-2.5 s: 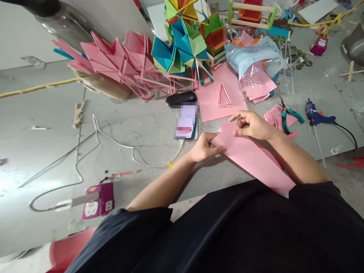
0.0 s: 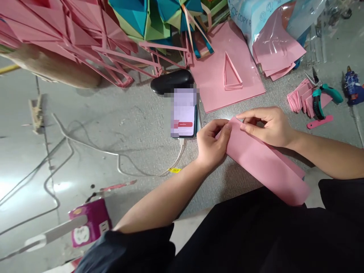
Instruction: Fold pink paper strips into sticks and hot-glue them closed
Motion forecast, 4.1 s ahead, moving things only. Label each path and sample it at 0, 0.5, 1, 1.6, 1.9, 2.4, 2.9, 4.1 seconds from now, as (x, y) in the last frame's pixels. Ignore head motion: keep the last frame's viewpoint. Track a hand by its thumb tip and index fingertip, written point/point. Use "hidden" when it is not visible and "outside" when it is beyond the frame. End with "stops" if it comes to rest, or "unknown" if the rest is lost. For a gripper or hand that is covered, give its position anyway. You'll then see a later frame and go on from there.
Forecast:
pink paper sheet folded lengthwise: (266, 163) (266, 164) (265, 162) (265, 156) (264, 154) (267, 160) (269, 164) (269, 165)
left hand: (231, 124)/(231, 126) (232, 126)/(229, 121) (227, 124)/(225, 120) (221, 121)/(221, 117) (221, 122)/(220, 119) (228, 126)/(226, 123) (232, 133)/(232, 127) (228, 128)/(228, 125)
right hand: (240, 127)/(232, 121) (239, 130)/(231, 122) (241, 130)/(232, 126) (240, 133)/(248, 135) (239, 132)/(249, 133) (242, 131)/(233, 126) (240, 134)/(234, 134) (244, 136)/(232, 135)

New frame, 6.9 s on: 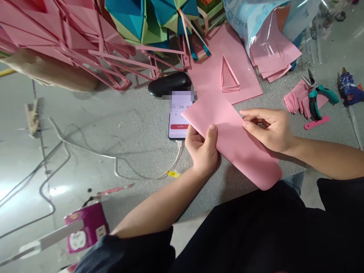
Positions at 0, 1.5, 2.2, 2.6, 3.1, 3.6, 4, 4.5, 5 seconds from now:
pink paper sheet folded lengthwise: (234, 139) (231, 134) (237, 134) (244, 133) (253, 131) (248, 129) (244, 127) (243, 131) (243, 133)
left hand: (216, 125)/(209, 123) (224, 131)/(211, 121) (214, 122)/(214, 125) (198, 113)/(197, 131) (195, 113)/(197, 134) (201, 117)/(205, 134) (206, 119)/(208, 135) (212, 121)/(212, 136) (224, 126)/(223, 130)
right hand: (240, 125)/(234, 116) (244, 122)/(232, 118) (240, 118)/(238, 118) (245, 115)/(243, 115) (250, 113)/(249, 112) (247, 113)/(247, 112) (246, 111)/(245, 111) (245, 112)/(244, 112) (248, 109)/(245, 110)

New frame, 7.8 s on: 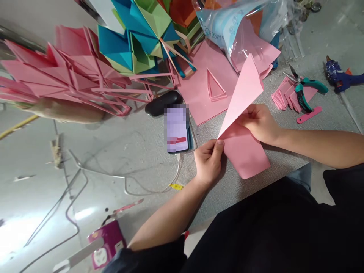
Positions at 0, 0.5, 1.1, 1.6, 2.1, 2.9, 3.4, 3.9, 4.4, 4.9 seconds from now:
pink paper sheet folded lengthwise: (240, 129) (236, 123) (238, 99) (255, 70) (238, 150) (221, 141) (230, 149) (250, 152) (252, 158) (251, 161)
left hand: (228, 136)/(218, 158) (232, 141)/(224, 159) (236, 148)/(232, 159) (235, 152)/(236, 160) unknown
right hand: (227, 119)/(237, 123) (228, 114)/(247, 123) (234, 102)/(252, 115) (251, 73)/(266, 85) (226, 157)/(225, 149) (229, 137)/(221, 129) (236, 133)/(233, 139) (226, 127)/(234, 122) (221, 136)/(241, 132) (224, 124)/(250, 132)

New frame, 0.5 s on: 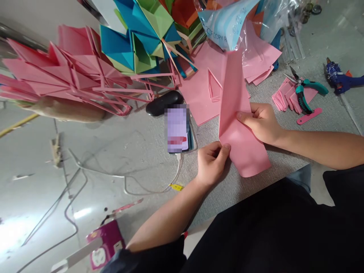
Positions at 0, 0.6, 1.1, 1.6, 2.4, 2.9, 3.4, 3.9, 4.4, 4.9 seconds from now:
pink paper sheet folded lengthwise: (237, 124) (239, 99) (256, 71) (239, 150) (221, 142) (231, 149) (250, 153) (252, 159) (251, 162) (253, 163)
left hand: (233, 142)/(225, 160) (236, 148)/(232, 159) (236, 152)/(236, 161) unknown
right hand: (229, 115)/(247, 123) (235, 103)/(253, 116) (252, 74)/(266, 86) (227, 157)/(226, 150) (230, 138)/(221, 129) (236, 134)/(234, 140) (227, 127)/(234, 123) (222, 136)/(241, 132) (225, 125)/(251, 133) (223, 127)/(234, 132)

